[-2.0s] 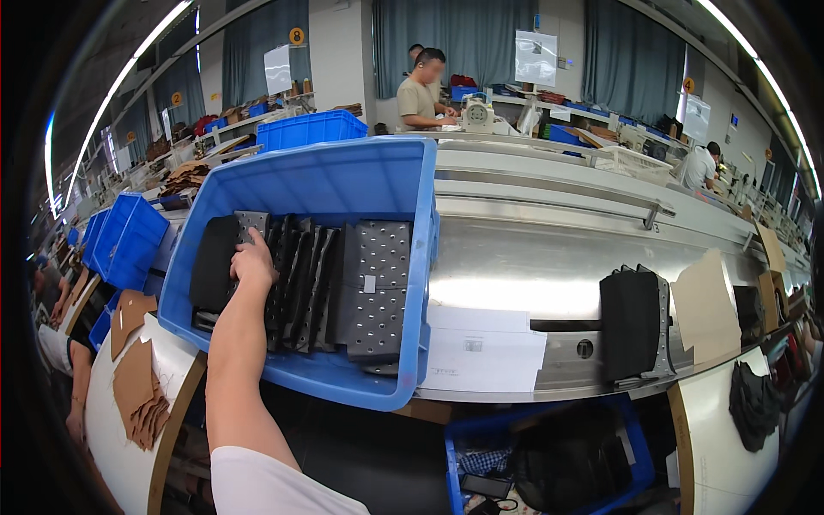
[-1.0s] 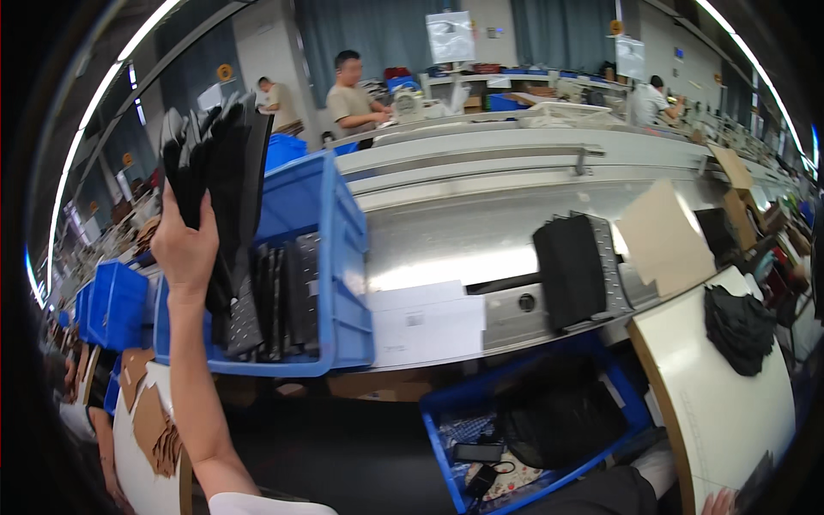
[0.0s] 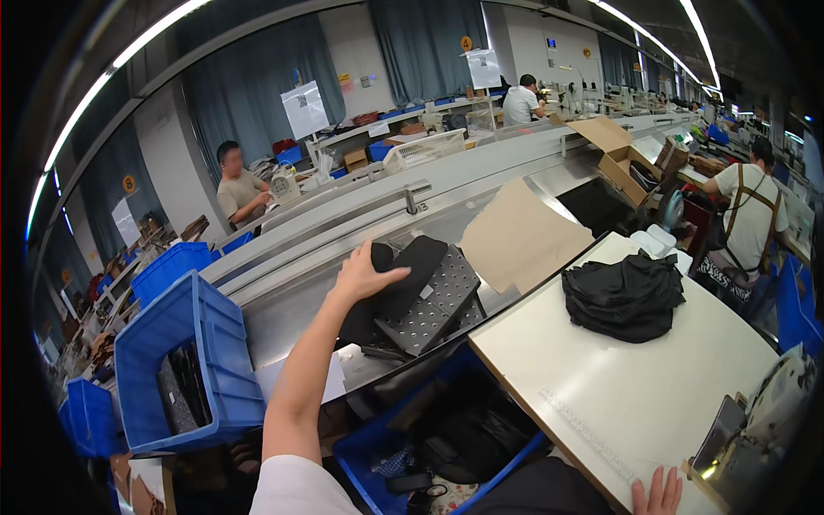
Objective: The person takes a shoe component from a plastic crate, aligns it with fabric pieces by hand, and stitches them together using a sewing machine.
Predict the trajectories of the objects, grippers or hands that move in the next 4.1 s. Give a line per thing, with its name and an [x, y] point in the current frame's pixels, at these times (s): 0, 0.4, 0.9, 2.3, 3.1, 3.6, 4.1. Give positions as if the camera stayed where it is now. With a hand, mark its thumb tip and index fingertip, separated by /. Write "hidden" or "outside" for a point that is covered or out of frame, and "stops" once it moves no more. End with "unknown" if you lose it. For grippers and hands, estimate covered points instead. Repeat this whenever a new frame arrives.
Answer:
grey studded shoe component with black lining: [425, 295] [423, 293] [491, 245] [699, 435] [707, 442] [684, 451] [639, 463]
left hand: [405, 274]/[374, 245] [400, 302]/[381, 272] [475, 285]/[476, 258] [601, 466]/[614, 467] [619, 504]/[616, 510] [614, 502]/[615, 495] [531, 467]/[611, 446]
right hand: outside/[642, 480] [630, 514]/[638, 479] outside/[640, 481] [721, 441]/[713, 415] [702, 498]/[706, 463] [710, 487]/[710, 454] [688, 440]/[669, 439]

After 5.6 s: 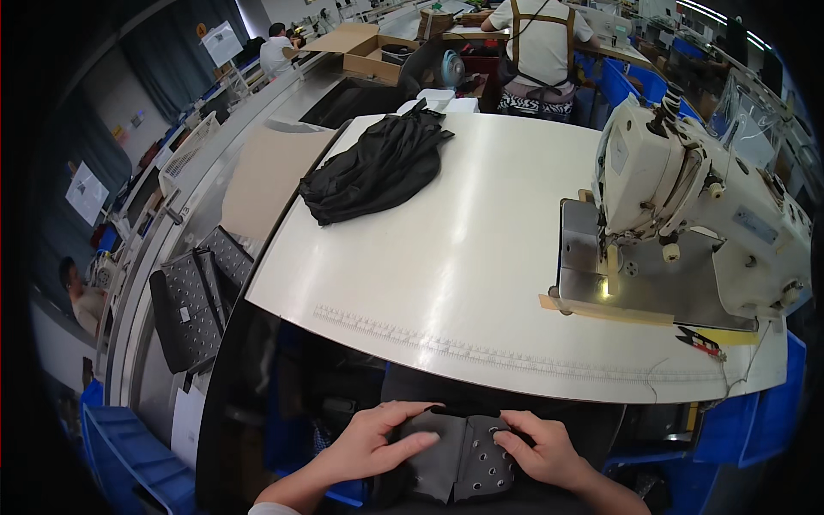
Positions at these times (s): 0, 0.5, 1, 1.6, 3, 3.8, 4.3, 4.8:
left hand: [436, 440]/[435, 409] [437, 453]/[421, 440] [451, 450]/[452, 427] [458, 448]/[464, 429] [450, 457]/[465, 433] [453, 459]/[467, 437] [458, 464]/[469, 444] [460, 459]/[470, 441]
right hand: [496, 439]/[496, 414] [487, 431]/[482, 408] [489, 439]/[485, 420] [484, 444]/[477, 433] [483, 450]/[483, 444] [478, 449]/[485, 448] [480, 455]/[479, 431] [482, 455]/[476, 436]

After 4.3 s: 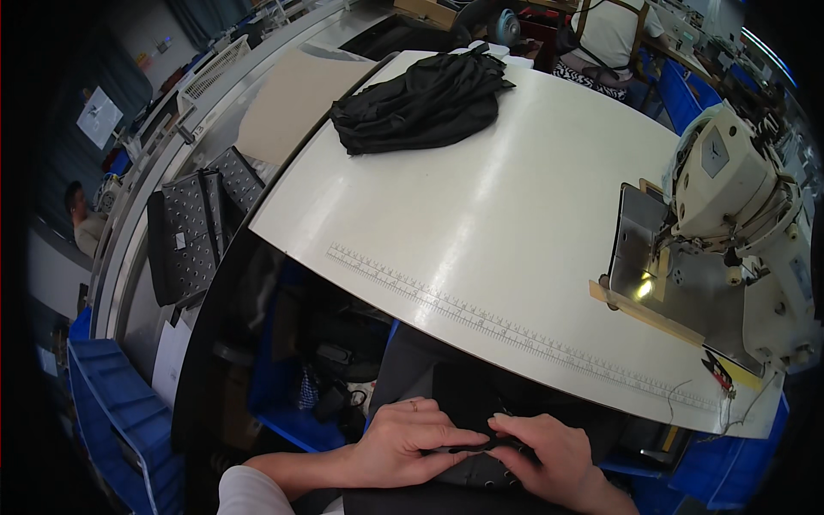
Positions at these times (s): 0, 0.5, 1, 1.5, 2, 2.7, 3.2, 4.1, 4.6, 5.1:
grey studded shoe component with black lining: [474, 458] [476, 459] [454, 454] [474, 302] [585, 259] [587, 270] [573, 223] stops
left hand: [466, 455]/[485, 436] [470, 450]/[486, 433] [426, 424]/[435, 411] [523, 262]/[555, 247] [643, 253]/[649, 235] [629, 237]/[640, 224] [607, 269]/[622, 253] [626, 288]/[639, 271] [618, 282]/[641, 270] [606, 285]/[633, 277]
right hand: [492, 449]/[500, 426] [497, 451]/[497, 431] [481, 445]/[489, 428] [542, 318]/[510, 332] [625, 302]/[612, 333] [641, 316]/[628, 326] [635, 295]/[628, 318] [636, 298]/[625, 333] [640, 295]/[628, 322] [642, 304]/[628, 330]

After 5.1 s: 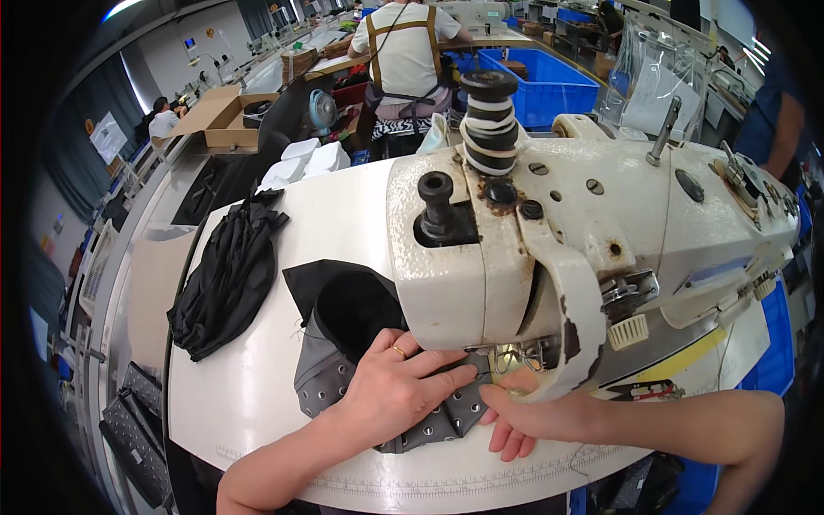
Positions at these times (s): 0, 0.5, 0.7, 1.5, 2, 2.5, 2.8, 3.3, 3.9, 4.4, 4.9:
grey studded shoe component with black lining: [368, 355] [362, 344] [360, 337] [345, 377] [356, 383] [357, 381] [350, 376] [350, 356] [366, 335] stops
left hand: [441, 394]/[467, 372] [438, 383]/[459, 359] [452, 393]/[467, 373] [456, 379]/[438, 370] [455, 370]/[430, 366] [467, 362]/[447, 366] [453, 371]/[438, 373] [467, 389]/[472, 371] [479, 395]/[485, 366] [480, 395]/[484, 358] [477, 398]/[481, 361]
right hand: [487, 397]/[493, 419] [487, 387]/[492, 409] [490, 382]/[491, 405] [520, 379]/[515, 371] [515, 388]/[517, 380] [510, 399]/[511, 389] [515, 400]/[515, 392] [516, 399]/[520, 397] [521, 399]/[521, 397] [523, 391]/[509, 383] [518, 398]/[509, 388]

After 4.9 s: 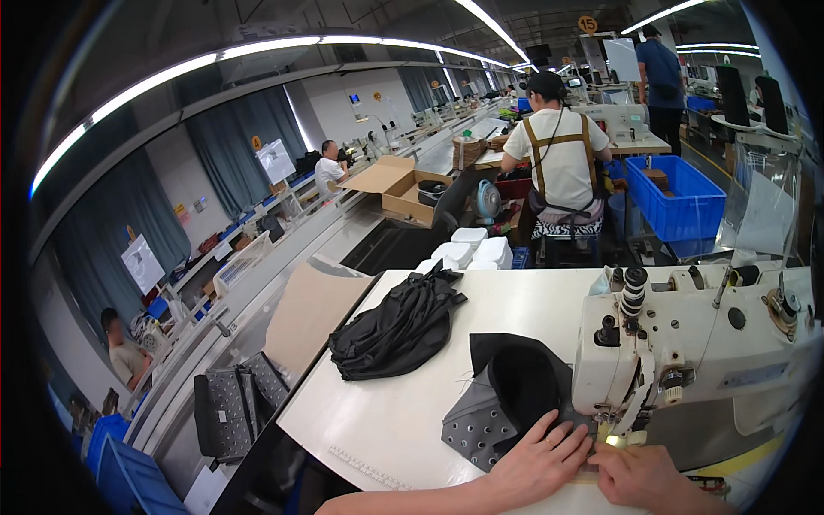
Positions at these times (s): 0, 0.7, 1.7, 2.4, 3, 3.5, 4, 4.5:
grey studded shoe component with black lining: [507, 398] [506, 400] [503, 387] [506, 378] [503, 378] [507, 373] [511, 369] [515, 365]
left hand: [572, 467]/[586, 438] [569, 468]/[586, 438] [573, 449]/[583, 434] [572, 452]/[580, 438] [569, 453]/[576, 445] [571, 448]/[580, 439] [569, 447]/[580, 437] [574, 437]/[583, 429]
right hand: [603, 471]/[600, 460] [606, 470]/[603, 463] [606, 468]/[608, 465] [611, 467]/[619, 470] [606, 464]/[612, 463] [607, 468]/[613, 471] [608, 467]/[603, 462] [606, 464]/[591, 444]

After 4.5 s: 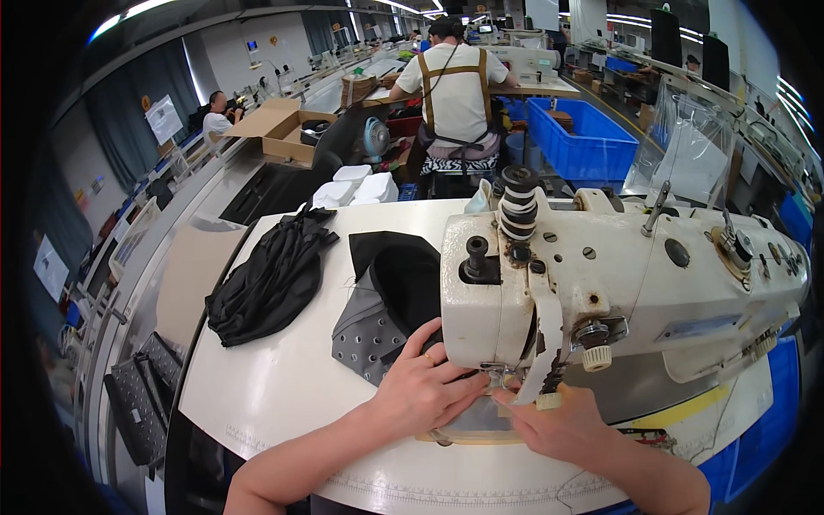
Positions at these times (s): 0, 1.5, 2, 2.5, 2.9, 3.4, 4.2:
grey studded shoe component with black lining: [393, 310] [387, 334] [388, 483] [399, 502] outside [390, 511] [401, 498]
left hand: [476, 390]/[485, 381] [463, 409]/[465, 391] [364, 475]/[391, 436] [367, 498]/[358, 483] outside/[408, 496] [387, 511]/[402, 491] [404, 482]/[412, 446]
right hand: [520, 417]/[498, 396] [531, 422]/[507, 410] [430, 460]/[420, 434] [441, 497]/[414, 451] outside/[436, 506] outside [423, 500]/[403, 476]

